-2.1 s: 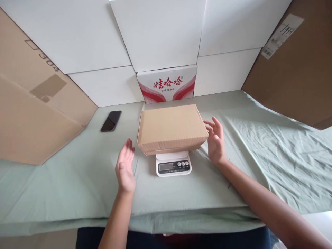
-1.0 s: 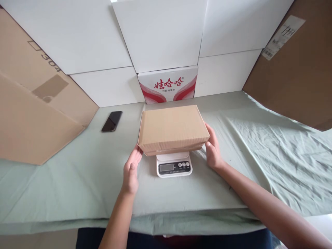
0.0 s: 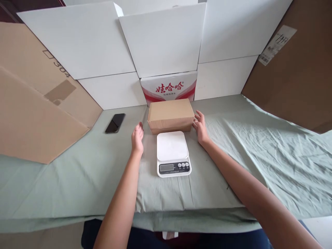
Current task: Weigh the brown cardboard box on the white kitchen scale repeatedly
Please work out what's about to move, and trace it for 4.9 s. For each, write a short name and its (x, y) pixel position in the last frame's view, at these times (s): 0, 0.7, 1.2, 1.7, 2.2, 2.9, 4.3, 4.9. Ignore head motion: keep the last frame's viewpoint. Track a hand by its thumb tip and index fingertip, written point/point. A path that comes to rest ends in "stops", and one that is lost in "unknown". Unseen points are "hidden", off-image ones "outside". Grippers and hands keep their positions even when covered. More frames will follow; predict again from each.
small brown cardboard box: (171, 116) (174, 120) (173, 132) (173, 132) (173, 133) (169, 109) (169, 116) (167, 111)
left hand: (137, 125)/(143, 121) (140, 150)/(148, 137) (134, 166)/(144, 150) (125, 164)/(134, 144) (132, 164)/(143, 149) (138, 129)/(146, 122) (141, 131)/(148, 125) (139, 148)/(146, 133)
right hand: (193, 121)/(195, 111) (199, 138)/(202, 119) (201, 149)/(201, 131) (207, 143)/(206, 126) (207, 146)/(203, 128) (194, 123)/(193, 107) (188, 125)/(187, 112) (195, 133)/(197, 110)

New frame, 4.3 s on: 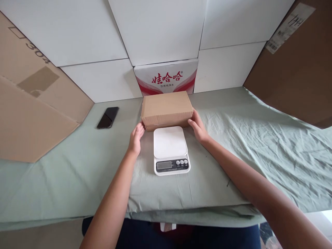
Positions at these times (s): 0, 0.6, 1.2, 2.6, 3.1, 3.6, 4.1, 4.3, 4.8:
small brown cardboard box: (167, 110) (164, 104) (172, 124) (171, 126) (171, 126) (168, 125) (163, 105) (164, 108) (166, 108)
left hand: (136, 126)/(144, 120) (134, 147)/(141, 129) (129, 164)/(138, 144) (102, 167)/(124, 141) (103, 167)/(126, 139) (110, 159)/(136, 129) (134, 116)/(142, 106) (134, 117)/(144, 107) (128, 117)/(139, 108)
right hand: (188, 120)/(187, 106) (196, 129)/(198, 103) (203, 146)/(203, 121) (211, 135)/(207, 122) (207, 137)/(204, 120) (196, 138)/(195, 119) (181, 110)/(185, 96) (183, 110)/(185, 100) (187, 109)/(190, 100)

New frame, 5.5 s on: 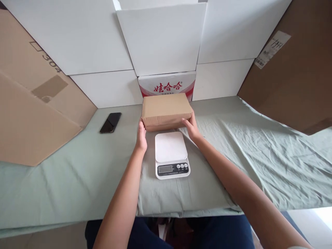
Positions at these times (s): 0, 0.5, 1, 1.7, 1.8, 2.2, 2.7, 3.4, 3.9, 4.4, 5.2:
small brown cardboard box: (167, 111) (169, 132) (169, 134) (170, 132) (171, 127) (167, 113) (167, 115) (167, 114) (168, 112) (172, 133) (170, 133)
left hand: (138, 125)/(147, 114) (133, 170)/(143, 144) (129, 165)/(142, 143) (130, 164)/(143, 142) (130, 152)/(144, 133) (141, 123)/(149, 117) (140, 125)/(147, 118) (141, 126)/(147, 119) (142, 129)/(145, 119) (137, 171)/(143, 146) (134, 172)/(136, 146)
right hand: (182, 119)/(187, 103) (191, 152)/(198, 128) (191, 151)/(198, 129) (195, 147)/(200, 125) (194, 139)/(199, 118) (182, 120)/(187, 106) (184, 119)/(189, 107) (183, 121)/(187, 108) (183, 123)/(189, 106) (195, 154)/(204, 129) (200, 150)/(205, 127)

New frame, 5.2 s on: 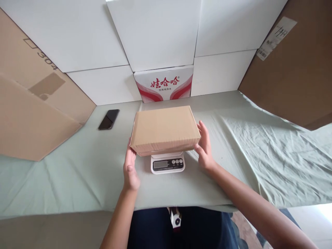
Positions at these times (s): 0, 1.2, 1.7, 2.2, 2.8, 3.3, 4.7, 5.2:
small brown cardboard box: (165, 129) (165, 129) (163, 106) (164, 110) (163, 110) (163, 107) (163, 128) (164, 128)
left hand: (128, 167)/(131, 142) (129, 165)/(139, 144) (136, 118)/(143, 111) (128, 119)/(137, 114) (134, 120)/(145, 115) (135, 122)/(143, 116) (124, 158)/(136, 141) (124, 155)/(136, 140)
right hand: (194, 145)/(200, 123) (193, 149)/(198, 124) (180, 114)/(187, 96) (185, 115)/(191, 102) (181, 117)/(184, 104) (180, 120)/(185, 102) (190, 142)/(195, 121) (197, 139)/(196, 121)

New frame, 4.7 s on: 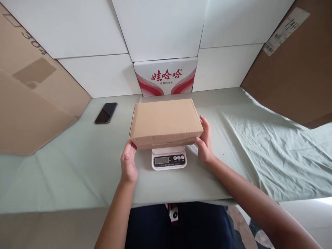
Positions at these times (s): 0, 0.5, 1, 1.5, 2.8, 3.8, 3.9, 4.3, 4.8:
small brown cardboard box: (166, 123) (166, 123) (167, 124) (166, 124) (165, 106) stops
left hand: (124, 154)/(136, 136) (124, 150)/(137, 135) (125, 150)/(138, 135) (125, 152)/(138, 136) (133, 113)/(143, 110) stops
right hand: (195, 139)/(199, 117) (201, 136)/(200, 116) (202, 135)/(199, 117) (203, 134)/(198, 117) (183, 112)/(187, 100) (186, 112)/(187, 103) stops

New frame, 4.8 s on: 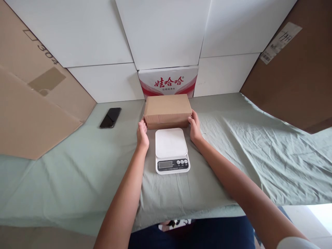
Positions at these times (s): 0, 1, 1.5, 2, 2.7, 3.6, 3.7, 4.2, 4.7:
left hand: (137, 120)/(146, 115) (137, 120)/(146, 115) (137, 121)/(146, 116) (145, 122)/(148, 119) (147, 123)/(151, 121) (147, 120)/(150, 122) (146, 119)/(150, 122) (145, 120)/(151, 121) (139, 133)/(144, 120)

